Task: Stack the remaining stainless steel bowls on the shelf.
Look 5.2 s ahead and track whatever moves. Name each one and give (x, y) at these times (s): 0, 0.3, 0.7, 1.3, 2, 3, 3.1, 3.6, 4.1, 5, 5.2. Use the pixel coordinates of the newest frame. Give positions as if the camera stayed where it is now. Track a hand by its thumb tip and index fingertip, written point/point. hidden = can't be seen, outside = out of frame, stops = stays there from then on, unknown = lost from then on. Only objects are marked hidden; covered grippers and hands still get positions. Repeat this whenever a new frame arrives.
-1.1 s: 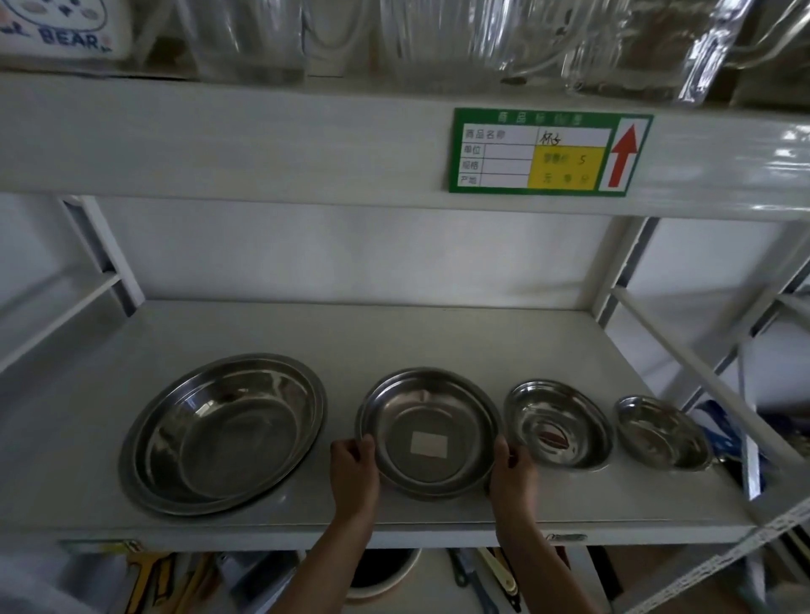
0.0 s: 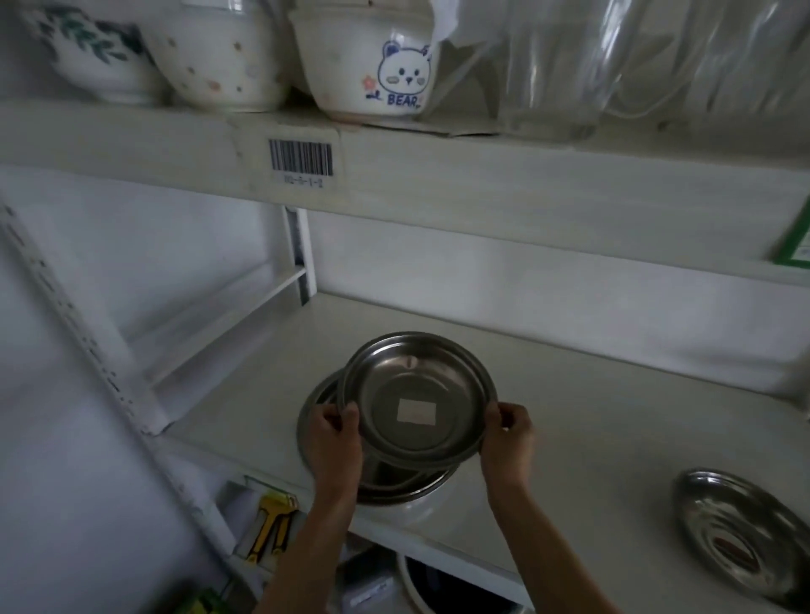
large stainless steel basin: (377, 446) (377, 446) (377, 446) (377, 446) (383, 431) (473, 453) (488, 459) (500, 466) (507, 469) stops
medium steel bowl with white label: (416, 399) (391, 416) (385, 421) (382, 423) (385, 431) (474, 452) (489, 457) (501, 465) stops
left hand: (350, 401)/(349, 417) (327, 420)/(318, 432) (326, 425)/(314, 438) (323, 435)/(305, 438) (322, 418)/(313, 421) (410, 419)/(401, 418) (424, 422)/(415, 422) (438, 425)/(428, 427) (453, 399)/(431, 385) (714, 547)/(655, 505) (726, 539)/(667, 512)
right hand: (492, 404)/(487, 409) (465, 414)/(461, 424) (454, 421)/(459, 429) (457, 430)/(462, 430) (440, 407)/(446, 415) (543, 446)/(543, 449) (558, 453)/(559, 454) (572, 466)/(574, 468) (604, 451)/(623, 454) outside outside

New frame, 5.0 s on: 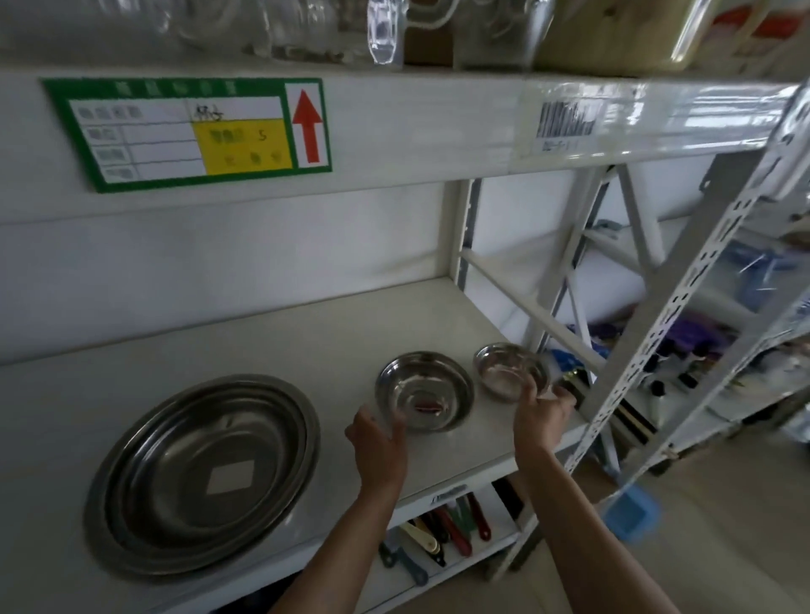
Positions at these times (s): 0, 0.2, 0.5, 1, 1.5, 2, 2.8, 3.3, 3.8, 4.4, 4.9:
small steel bowl with red sticker: (425, 391) (425, 391) (424, 393) (422, 385) (368, 351) (244, 374) (196, 453) (219, 460) stops
smallest steel bowl: (511, 371) (511, 371) (511, 372) (515, 369) (473, 334) (364, 319) (229, 374) (221, 430) (222, 456) stops
left hand: (402, 416)/(367, 409) (409, 405)/(380, 407) (403, 411)/(395, 415) (396, 397)/(393, 406) (335, 374)/(328, 367) (207, 406)/(203, 396) (145, 482)/(149, 485) (158, 482)/(148, 487) (130, 474)/(112, 462) (178, 468)/(72, 480) (176, 471)/(86, 479)
right hand: (528, 378)/(553, 390) (536, 373)/(554, 403) (530, 381)/(527, 397) (532, 389)/(526, 388) (492, 355)/(488, 352) (389, 336)/(381, 339) (261, 374)/(254, 388) (251, 408)/(252, 427) (252, 434)/(267, 444) (256, 425)/(302, 383) (262, 424)/(301, 382)

